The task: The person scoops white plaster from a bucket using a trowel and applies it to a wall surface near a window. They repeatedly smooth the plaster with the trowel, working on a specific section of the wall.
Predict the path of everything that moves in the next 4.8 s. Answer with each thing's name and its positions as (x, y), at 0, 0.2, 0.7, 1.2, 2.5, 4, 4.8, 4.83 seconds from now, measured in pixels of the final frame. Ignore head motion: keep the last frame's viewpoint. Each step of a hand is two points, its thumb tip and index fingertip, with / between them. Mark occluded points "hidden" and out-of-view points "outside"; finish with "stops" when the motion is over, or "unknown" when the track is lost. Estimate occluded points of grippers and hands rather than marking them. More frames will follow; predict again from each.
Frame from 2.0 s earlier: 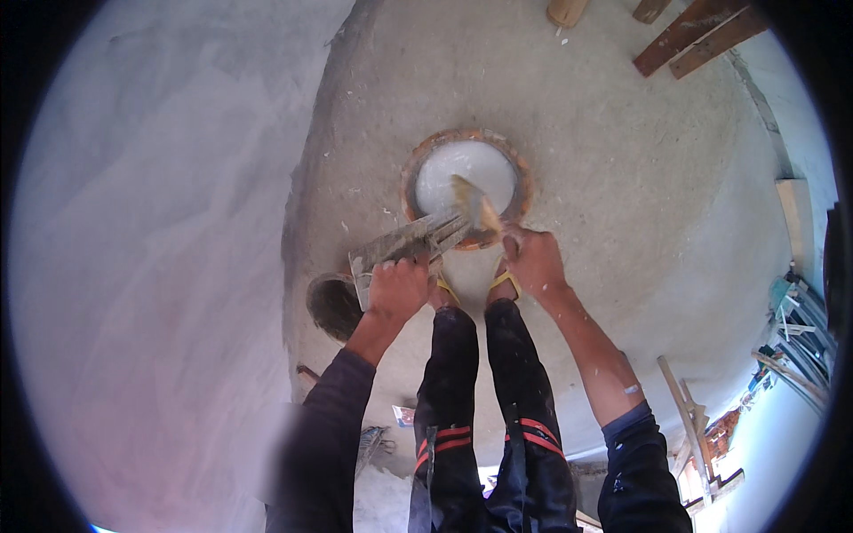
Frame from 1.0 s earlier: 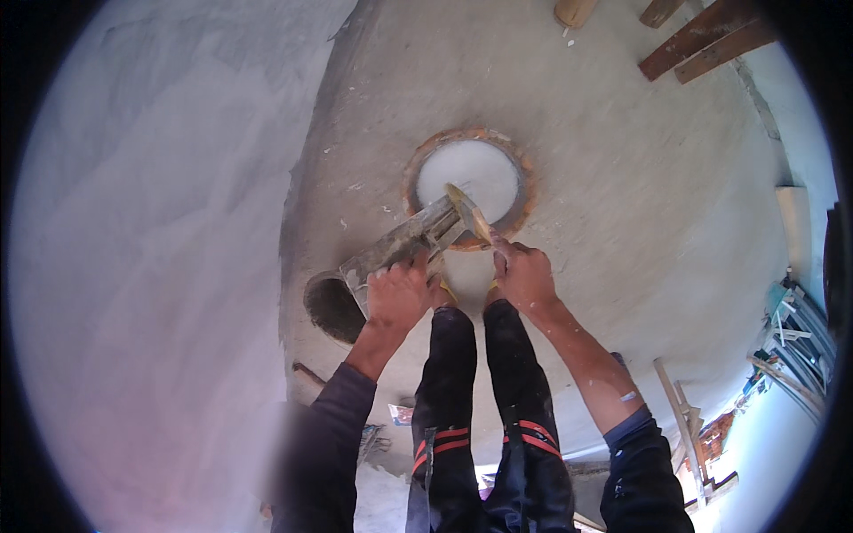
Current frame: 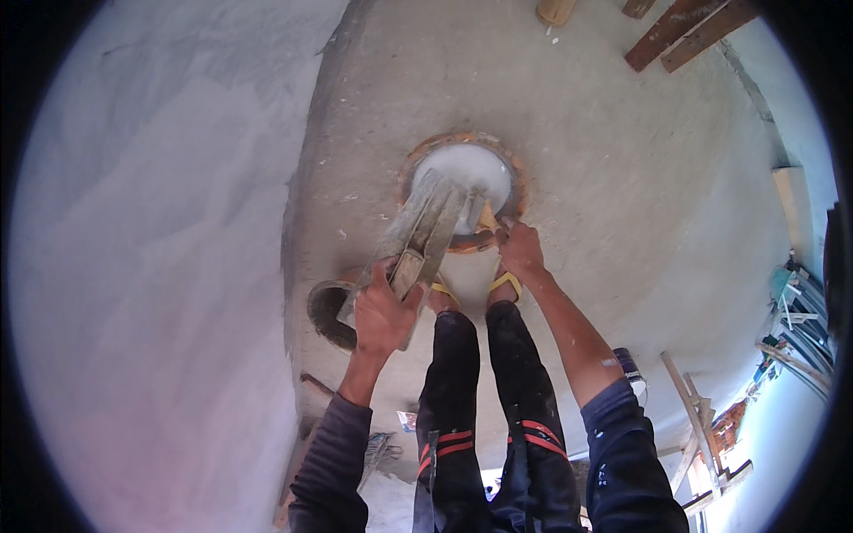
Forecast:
rectangular plastering trowel: (411, 253) (428, 244) (433, 256) (428, 263) (432, 275) hidden (661, 373) (650, 369)
wooden-handled paintbrush: (485, 217) (490, 223) (489, 218) (458, 278) (494, 206) hidden hidden hidden
left hand: (417, 282)/(394, 260) (402, 262)/(392, 256) (399, 259)/(409, 262) (397, 268)/(408, 272) (407, 294)/(403, 289) (302, 440)/(300, 426) (108, 474)/(93, 467) (105, 469)/(91, 463)
right hand: (502, 233)/(502, 219) (509, 253)/(507, 244) (507, 258)/(510, 239) (504, 315)/(499, 293) (509, 231)/(510, 224) (616, 384)/(643, 374) (615, 379)/(635, 362) (620, 378)/(641, 359)

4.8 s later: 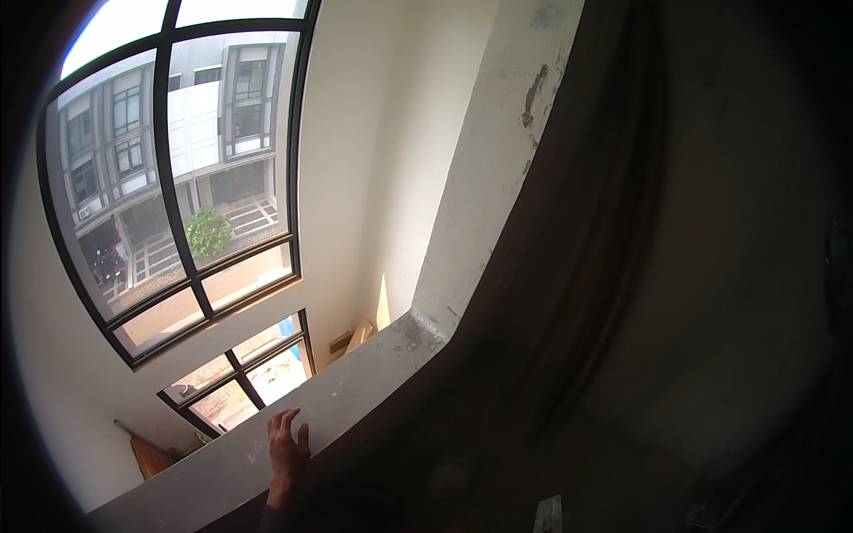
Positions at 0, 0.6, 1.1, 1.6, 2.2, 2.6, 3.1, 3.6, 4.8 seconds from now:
rectangular plastering trowel: (548, 518) (600, 483) (658, 430) outside outside outside outside outside (650, 8)
left hand: (304, 428)/(297, 412) (355, 407)/(347, 387) (359, 411)/(352, 393) (350, 406)/(338, 390) (353, 407)/(344, 392) (357, 410)/(348, 395) unknown
right hand: (535, 522)/(543, 520) (542, 505)/(555, 504) (646, 444)/(661, 446) unknown

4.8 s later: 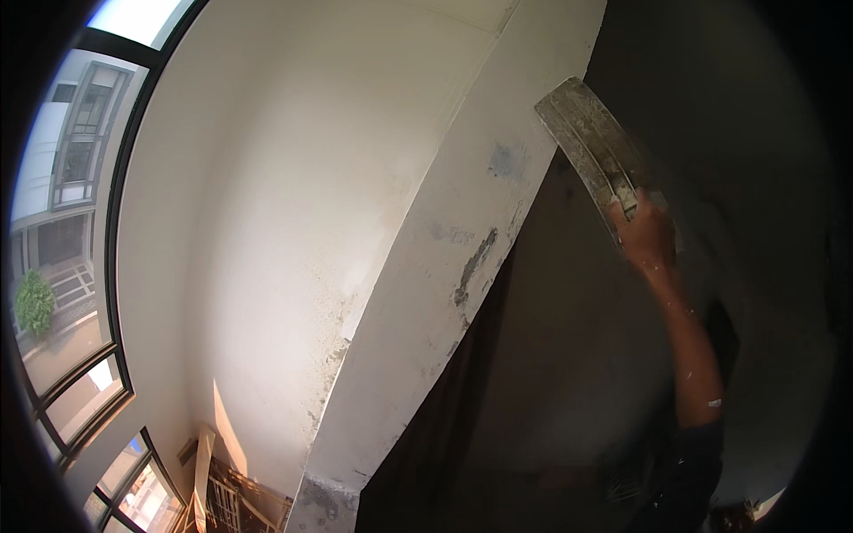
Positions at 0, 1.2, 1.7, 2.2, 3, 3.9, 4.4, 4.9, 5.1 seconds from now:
rectangular plastering trowel: (609, 163) (596, 152) (578, 161) (573, 182) (564, 187) (527, 258) (528, 278) outside outside
right hand: (614, 193)/(631, 197) (612, 185)/(628, 183) (605, 197)/(619, 195) (597, 218)/(614, 214) (590, 224)/(606, 216) (551, 284)/(569, 275) (544, 316)/(561, 309) outside outside

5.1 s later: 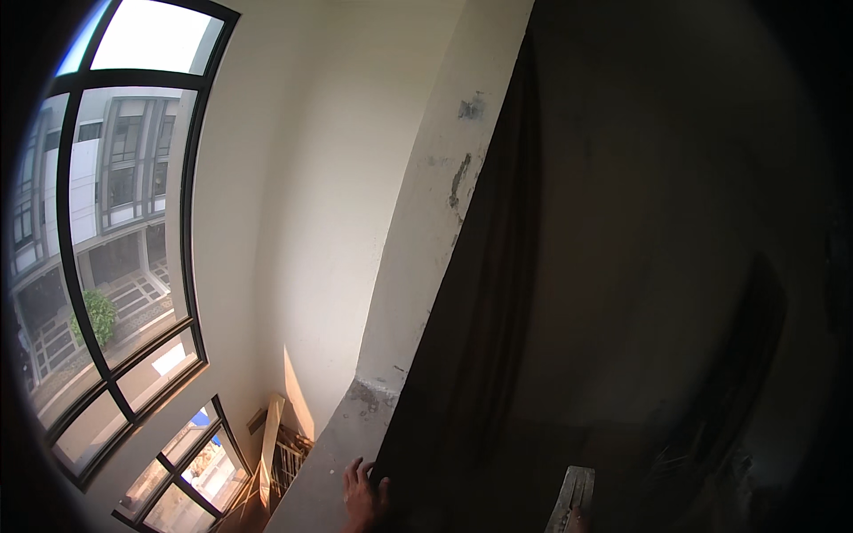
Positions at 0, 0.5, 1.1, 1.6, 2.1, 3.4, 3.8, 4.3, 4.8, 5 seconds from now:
rectangular plastering trowel: (572, 506) (477, 509) (442, 532) outside outside (417, 531) (421, 532) (424, 531) (436, 518) (446, 513)
wooden-handled paintbrush: hidden hidden (467, 504) (447, 524) (453, 517) (459, 515) (461, 518) (457, 521) (457, 525) (459, 531)
left hand: (389, 481)/(373, 465) outside/(484, 522) outside outside outside outside outside outside/(433, 532) (448, 531)/(433, 525) (455, 523)/(438, 523)
right hand: (569, 498)/(562, 507) (492, 513)/(474, 522) (487, 517)/(487, 515) outside/(459, 532) outside/(467, 532) (474, 529)/(474, 527) (473, 532)/(473, 531) outside outside outside

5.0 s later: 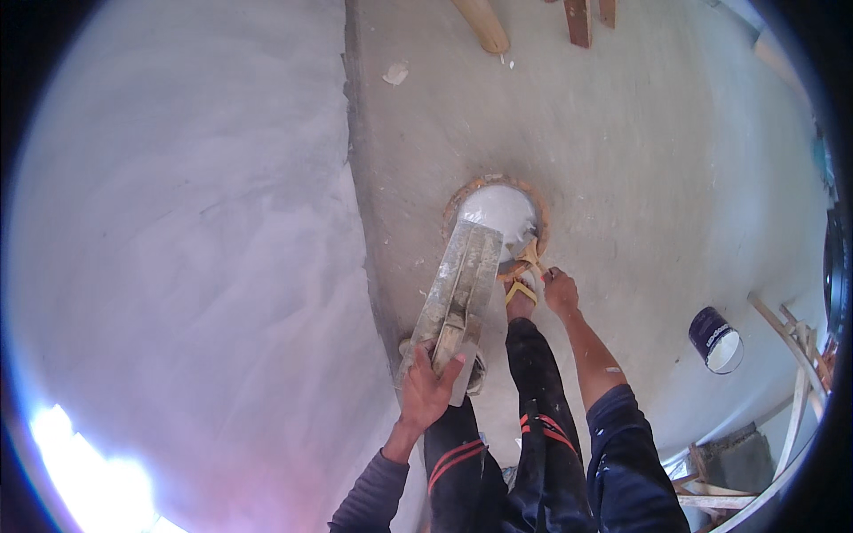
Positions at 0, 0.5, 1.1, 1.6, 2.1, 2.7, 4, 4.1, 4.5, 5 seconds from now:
rectangular plastering trowel: (453, 306) (493, 365) outside outside outside outside outside outside hidden hidden
wooden-handled paintbrush: (530, 255) (489, 251) stops
left hand: (459, 357)/(435, 340) (446, 414)/(457, 402) outside outside outside outside (614, 481)/(619, 471) (608, 474)/(608, 463) (535, 503)/(530, 494) (478, 523)/(473, 511)
right hand: (545, 274)/(547, 275) (582, 394)/(578, 388) outside outside outside outside outside outside (658, 506)/(670, 492) (665, 484)/(679, 463)

